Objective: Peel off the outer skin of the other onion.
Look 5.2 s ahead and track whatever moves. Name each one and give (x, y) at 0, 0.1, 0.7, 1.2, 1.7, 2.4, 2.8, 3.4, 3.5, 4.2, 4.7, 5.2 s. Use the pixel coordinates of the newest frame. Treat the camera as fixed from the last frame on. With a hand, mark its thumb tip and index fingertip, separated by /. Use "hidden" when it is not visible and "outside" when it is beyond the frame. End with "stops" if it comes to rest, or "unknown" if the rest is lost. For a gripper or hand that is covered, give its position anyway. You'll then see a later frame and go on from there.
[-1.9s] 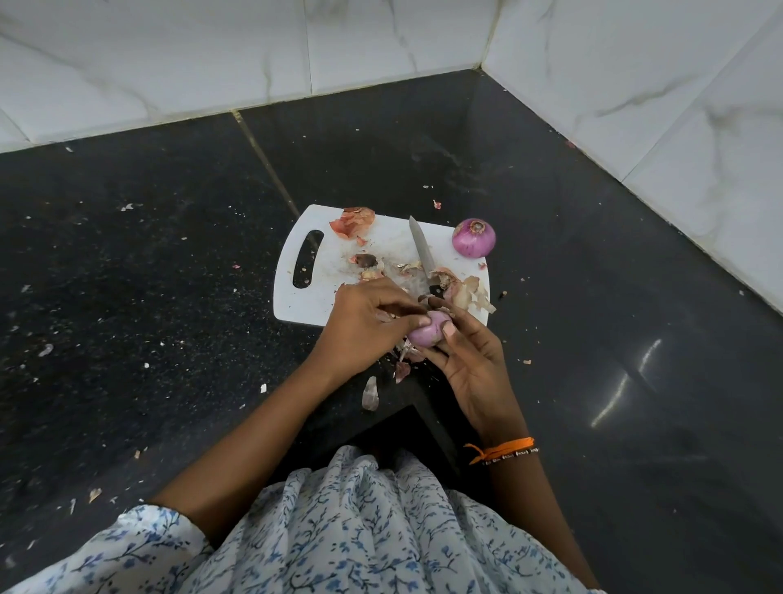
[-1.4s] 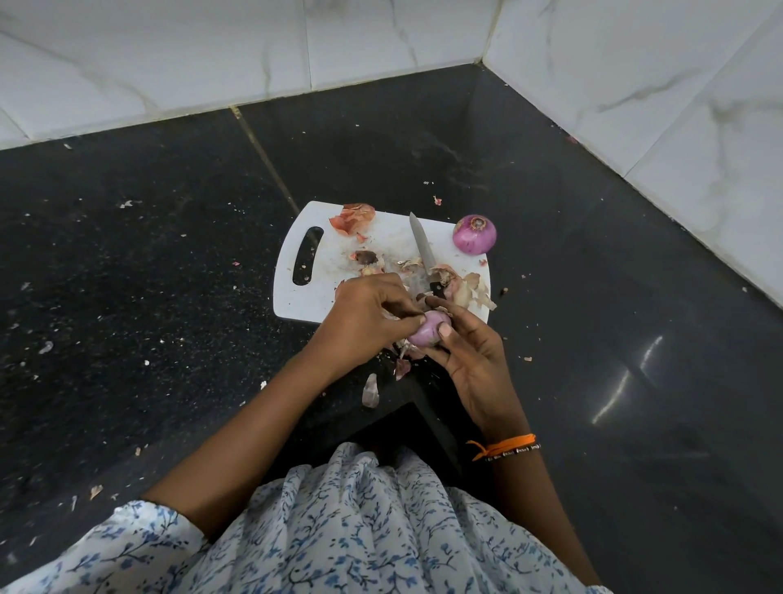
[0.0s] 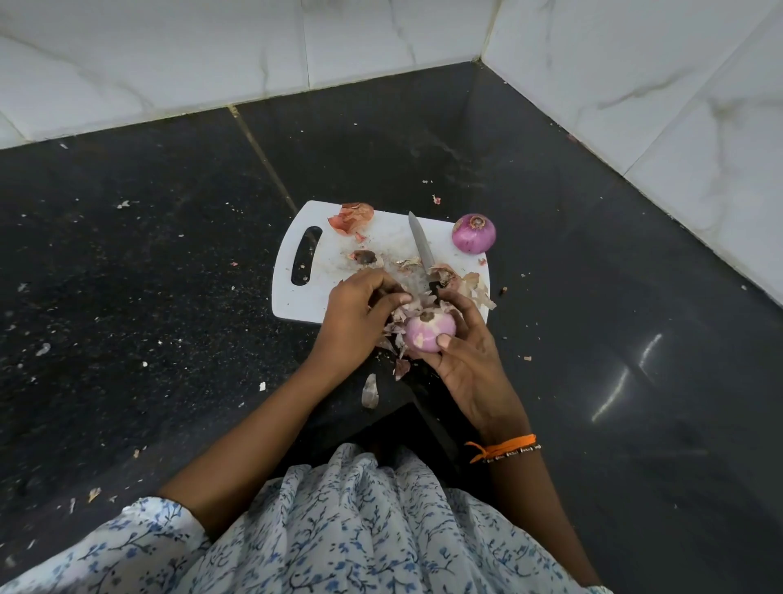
left hand: (403, 295)/(401, 297) (395, 282)/(400, 295) (413, 305)/(417, 299) (403, 294)/(411, 283) (400, 291)/(398, 298) (436, 329)/(420, 298) (405, 294)/(410, 301) (408, 302)/(406, 300) (399, 298)/(400, 297) (417, 312)/(411, 303) (430, 325)/(416, 305) (399, 302)/(410, 307)
right hand: (426, 337)/(430, 294) (428, 337)/(439, 294) (397, 349)/(427, 302) (414, 343)/(438, 295) (413, 340)/(434, 294) (411, 346)/(433, 296) (415, 341)/(428, 295) (422, 334)/(431, 297) (430, 332)/(433, 295) (412, 348)/(427, 304) (409, 352)/(420, 312) (409, 355)/(428, 313)

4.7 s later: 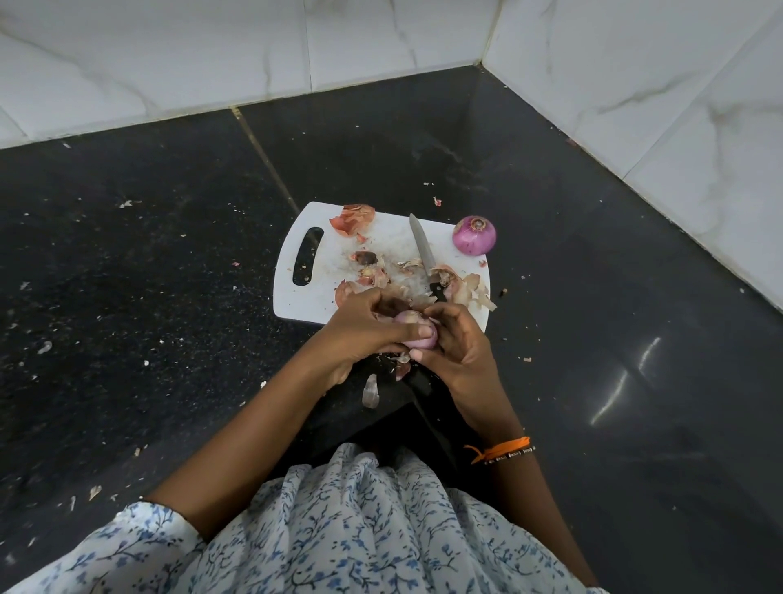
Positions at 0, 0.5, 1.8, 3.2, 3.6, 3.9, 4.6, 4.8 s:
pale pink onion: (416, 329) (417, 330) (408, 330) (427, 310) (421, 314) (427, 312) (428, 308) (417, 309)
left hand: (431, 325)/(417, 306) (401, 303)/(411, 307) (397, 303)/(407, 303) (412, 291)/(413, 289) (414, 302)/(413, 298) (410, 299)/(419, 287) (429, 303)/(419, 289) (432, 312)/(407, 295)
right hand: (409, 353)/(421, 312) (410, 355)/(429, 314) (401, 357)/(415, 312) (419, 326)/(431, 291) (410, 330)/(427, 295) (412, 328)/(433, 290) (420, 325)/(427, 287) (414, 329)/(421, 290)

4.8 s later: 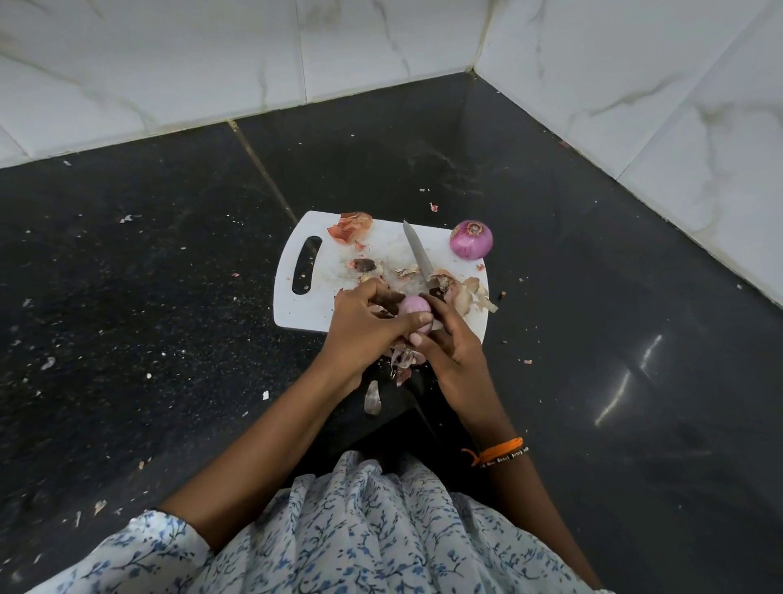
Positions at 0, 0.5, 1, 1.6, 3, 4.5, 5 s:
pale pink onion: (416, 315) (415, 318) (415, 321) (411, 323) (426, 319) (480, 273) (480, 273)
black-handled knife: (428, 272) (428, 272) (428, 272) (428, 272) (428, 272) (435, 271) (447, 275)
left hand: (431, 317)/(406, 301) (404, 300)/(405, 290) (406, 312)/(405, 302) (397, 306)/(399, 301) (374, 290)/(392, 281) (380, 404)/(407, 351) (385, 344)/(394, 338)
right hand: (413, 335)/(420, 296) (415, 329)/(415, 293) (412, 333)/(413, 296) (408, 330)/(407, 302) (452, 312)/(412, 314) (445, 327)/(456, 316) (444, 309)/(457, 293)

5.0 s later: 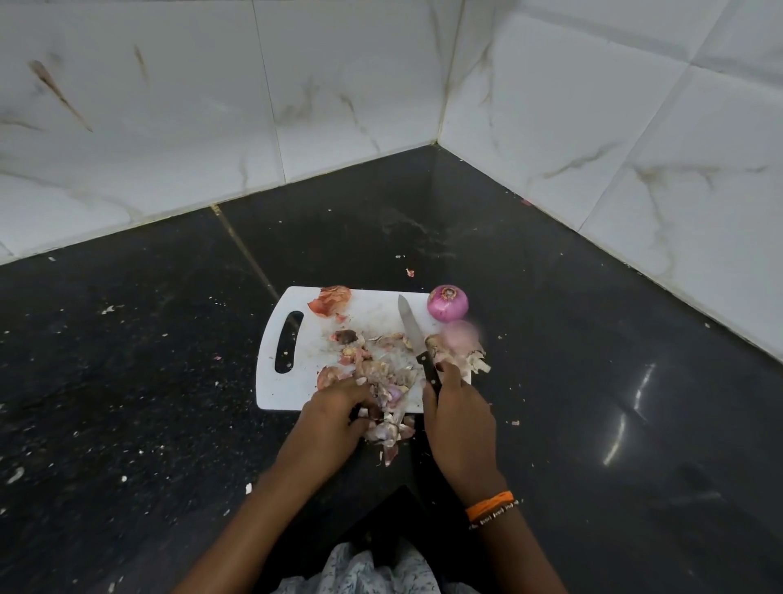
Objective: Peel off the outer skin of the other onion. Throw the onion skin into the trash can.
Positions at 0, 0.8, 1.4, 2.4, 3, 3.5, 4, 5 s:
black-handled knife: (422, 350) (422, 374) (424, 348) (401, 359) stops
pile of onion skins: (387, 377) (383, 372) (371, 372) (360, 358) (356, 357) (358, 361) (361, 354) (361, 354)
left hand: (370, 418)/(378, 412) (364, 409)/(376, 388) (354, 398)/(364, 368) (343, 361)/(355, 334) (343, 414)/(353, 401) (325, 364)/(349, 338) (312, 386)/(335, 371) (309, 383)/(327, 366)
right hand: (426, 377)/(438, 358) (428, 413)/(439, 398) (432, 376)/(445, 370) (379, 360)/(382, 343) (361, 419)/(362, 401) (403, 361)/(377, 343) (383, 446)/(362, 407) (366, 440)/(359, 437)

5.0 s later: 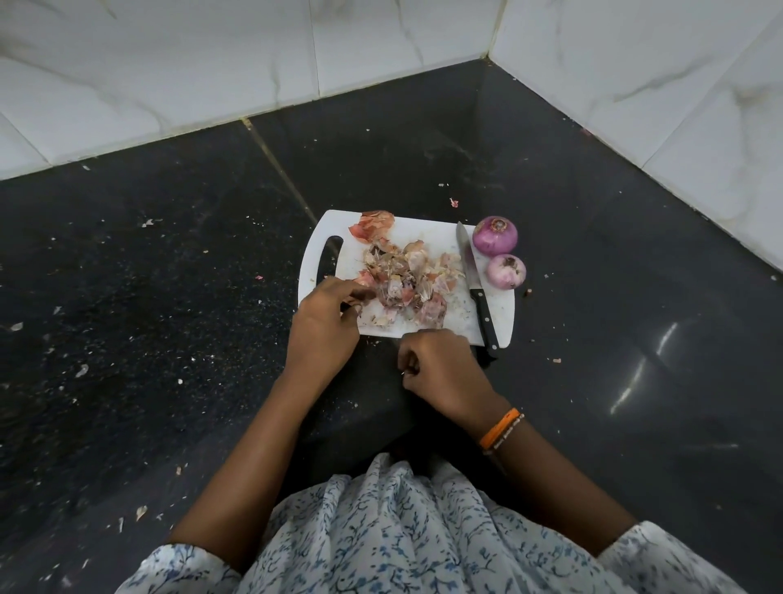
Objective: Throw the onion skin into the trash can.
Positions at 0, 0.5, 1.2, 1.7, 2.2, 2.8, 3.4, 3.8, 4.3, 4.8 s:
pile of onion skins: (406, 282) (402, 284) (406, 269) (402, 284) (396, 293) (271, 340) outside outside outside outside
left hand: (353, 307)/(371, 291) (381, 325)/(365, 274) (380, 301)/(399, 202) (388, 284)/(403, 254) (380, 288)/(396, 271) (250, 353)/(259, 326) outside outside outside outside
right hand: (408, 366)/(401, 363) (416, 324)/(436, 288) (405, 313)/(436, 225) (401, 302)/(405, 260) (413, 288)/(411, 275) (264, 341)/(269, 333) outside outside outside outside

